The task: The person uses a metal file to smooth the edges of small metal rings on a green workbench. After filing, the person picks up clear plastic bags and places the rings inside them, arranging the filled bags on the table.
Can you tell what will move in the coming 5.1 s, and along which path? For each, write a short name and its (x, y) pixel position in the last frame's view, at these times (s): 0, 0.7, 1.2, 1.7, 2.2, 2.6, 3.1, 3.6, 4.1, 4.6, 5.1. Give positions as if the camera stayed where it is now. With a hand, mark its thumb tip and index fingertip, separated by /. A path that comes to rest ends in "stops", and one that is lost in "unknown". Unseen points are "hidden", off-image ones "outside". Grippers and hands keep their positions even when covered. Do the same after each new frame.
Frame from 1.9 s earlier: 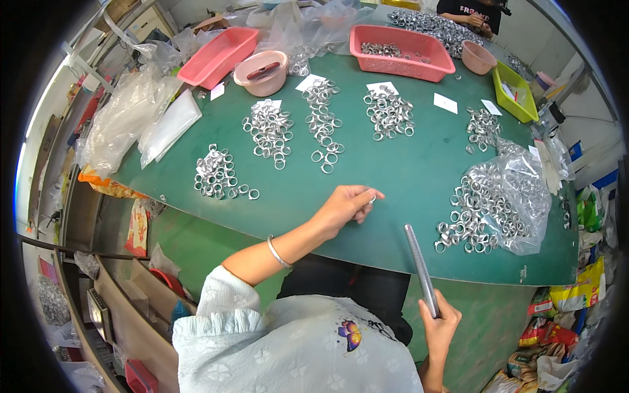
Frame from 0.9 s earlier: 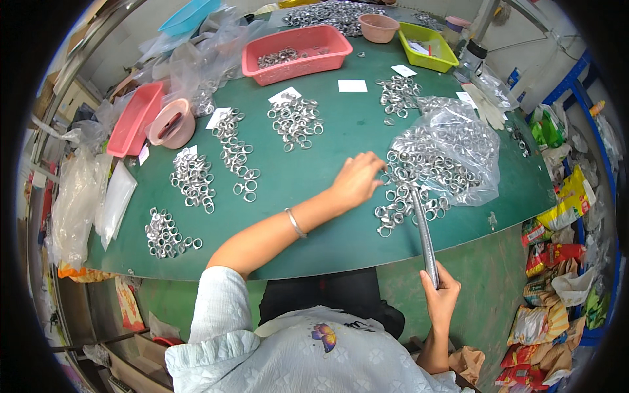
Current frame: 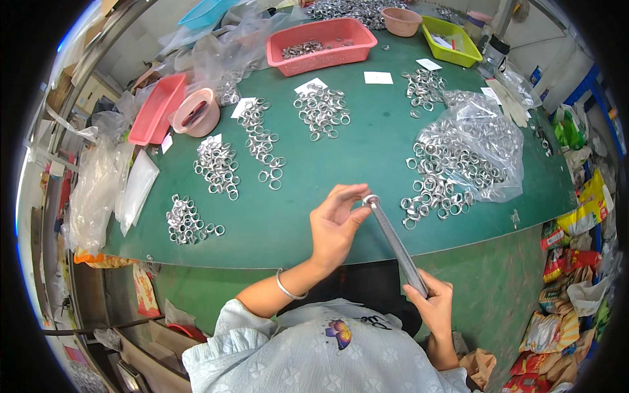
tapered gray metal rod: (398, 248) (394, 253) (382, 258) (378, 257) (380, 256) (386, 251) (390, 246) (385, 241) (378, 251) (378, 250) (416, 230)
silver ring: (371, 199) (388, 244) (394, 267) (390, 265) (391, 263) (393, 258) (395, 257) (320, 203) (287, 211) (244, 199) (240, 200)
left hand: (370, 210)/(367, 187) (382, 253)/(388, 234) (393, 277)/(397, 257) (389, 275)/(395, 253) (391, 275)/(399, 254) (392, 265)/(399, 249) (392, 264)/(400, 250) (318, 207)/(332, 198) (295, 219)/(287, 200) (250, 205)/(238, 193) (349, 211)/(347, 184)
right hand: (405, 286)/(411, 272) (405, 285)/(416, 268) (401, 290)/(412, 271) (401, 289)/(411, 269) (402, 288)/(412, 267) (404, 282)/(411, 263) (408, 280)/(412, 263) (399, 276)/(405, 262) (392, 282)/(397, 269) (392, 281)/(397, 269) (420, 268)/(424, 258)

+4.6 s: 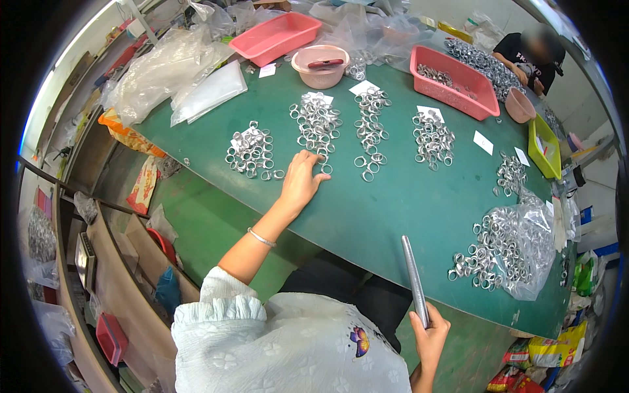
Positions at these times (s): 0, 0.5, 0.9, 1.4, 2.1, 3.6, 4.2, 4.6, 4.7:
tapered gray metal rod: (416, 282) (450, 283) (484, 304) (476, 296) (469, 291) (427, 294) (423, 293) stops
silver ring: hidden hidden hidden (452, 238) (448, 228) (433, 296) (437, 300) stops
left hand: (326, 177)/(322, 160) (416, 237)/(429, 215) (450, 263)/(466, 256) (451, 236)/(461, 226) (446, 236)/(448, 227) (427, 302)/(438, 293) (433, 310)/(440, 297) stops
right hand: (412, 314)/(421, 306) (436, 315)/(442, 309) (464, 329)/(467, 324) (458, 321)/(460, 317) (449, 318)/(453, 312) (426, 326)/(442, 315) stops

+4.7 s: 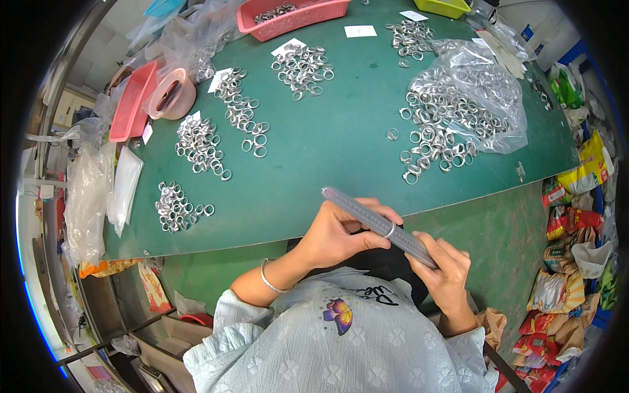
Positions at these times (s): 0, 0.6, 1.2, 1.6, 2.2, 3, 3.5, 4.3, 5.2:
tapered gray metal rod: (382, 226) (382, 218) (401, 218) (383, 230) (375, 238) (399, 213) (394, 215) (470, 156) (534, 125)
silver ring: (390, 231) (386, 222) (327, 191) (382, 235) (383, 243) (232, 197) (214, 209) stops
left hand: (393, 248)/(396, 223) (388, 231)/(391, 214) (339, 206)/(342, 178) (387, 250)/(391, 229) (382, 256)/(390, 237) (245, 199)/(237, 190) (225, 208)/(210, 199) (425, 191)/(434, 136) (438, 161)/(434, 120)
right hand: (410, 254)/(417, 232) (407, 248)/(415, 227) (417, 251)/(425, 235) (408, 260)/(413, 241) (408, 264)/(413, 240) (412, 249)/(416, 233) (405, 248)/(412, 234) (471, 191)/(477, 181) (532, 140)/(538, 143)

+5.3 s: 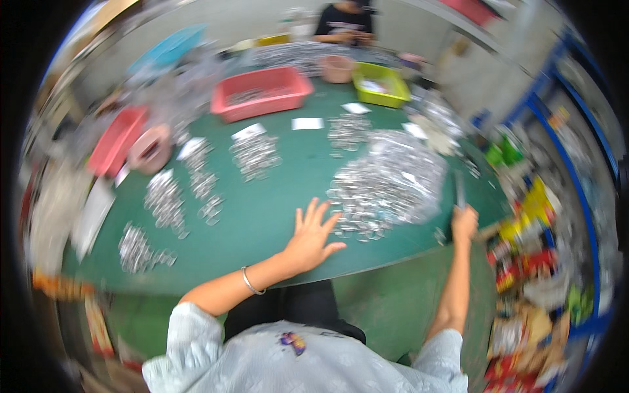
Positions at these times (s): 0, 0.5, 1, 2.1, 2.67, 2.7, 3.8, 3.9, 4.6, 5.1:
tapered gray metal rod: (460, 193) (463, 191) (465, 208) (465, 208) (465, 208) (465, 208) (465, 208) (465, 208) (465, 208) hidden
clear plastic bag: hidden hidden hidden outside outside outside (365, 204) (333, 233) (151, 283) (87, 295)
left hand: (342, 246)/(339, 214) (203, 304)/(192, 295) (130, 268)/(117, 263) (122, 260)/(110, 263) outside/(243, 2) outside (295, 225)/(320, 202) (255, 265)/(275, 248) (104, 312)/(94, 314) (107, 323)/(102, 317)
right hand: (457, 209)/(464, 210) (463, 202)/(473, 204) (324, 245)/(324, 230) outside outside outside (351, 117)/(349, 133) (333, 143)/(330, 155) (189, 217)/(199, 233) (82, 283)/(101, 297)

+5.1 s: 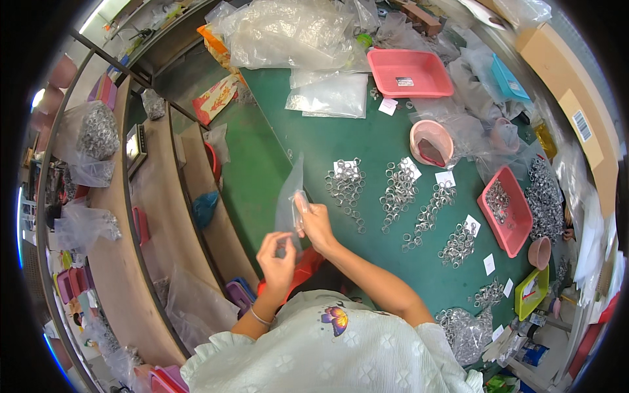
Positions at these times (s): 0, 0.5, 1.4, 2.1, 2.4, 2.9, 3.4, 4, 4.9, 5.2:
clear plastic bag: (290, 204) (312, 125) (318, 128) (321, 126) (321, 128) (317, 119) (330, 123) (342, 148) (320, 150) (321, 142)
handful of silver rings: (345, 179) (345, 179) (342, 179) (345, 177) (348, 166) (333, 120) (314, 113) (309, 124) (303, 137) (304, 137)
left hand: (290, 241)/(290, 235) (283, 130)/(283, 123) (326, 147)/(329, 140) (328, 142)/(331, 136) (330, 144)/(332, 138) (331, 128)/(337, 126) (309, 103)/(314, 101) (341, 149)/(343, 132) (318, 159)/(316, 160) (305, 144)/(313, 141)
right hand: (296, 196)/(304, 223) (338, 141)/(351, 140) (339, 187)/(340, 176) (343, 179)/(343, 172) (349, 156)/(345, 157) (328, 117)/(321, 119) (375, 166)/(377, 159) (342, 210)/(350, 186) (339, 213)/(350, 183) (337, 204)/(344, 180)

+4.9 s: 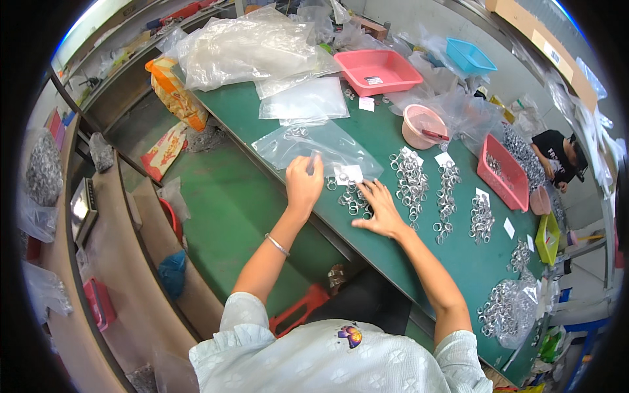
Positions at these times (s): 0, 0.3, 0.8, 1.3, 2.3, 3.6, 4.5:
handful of silver rings: (356, 199) (353, 197) (359, 192) (361, 190) (352, 166) (328, 132) (331, 133)
few silver rings: hidden hidden hidden hidden hidden (378, 220) (366, 210)
left hand: (318, 159)/(314, 162) (299, 143)/(305, 140) (299, 143)/(306, 142) (305, 150)/(312, 151) (321, 168)/(324, 167) (285, 143)/(289, 137) (288, 145)/(291, 138)
right hand: (353, 225)/(357, 185) (346, 217)/(348, 184) (350, 207)/(345, 193) (352, 199)/(353, 188) (345, 159)/(340, 157) (350, 204)/(355, 178) (358, 215)/(362, 209)

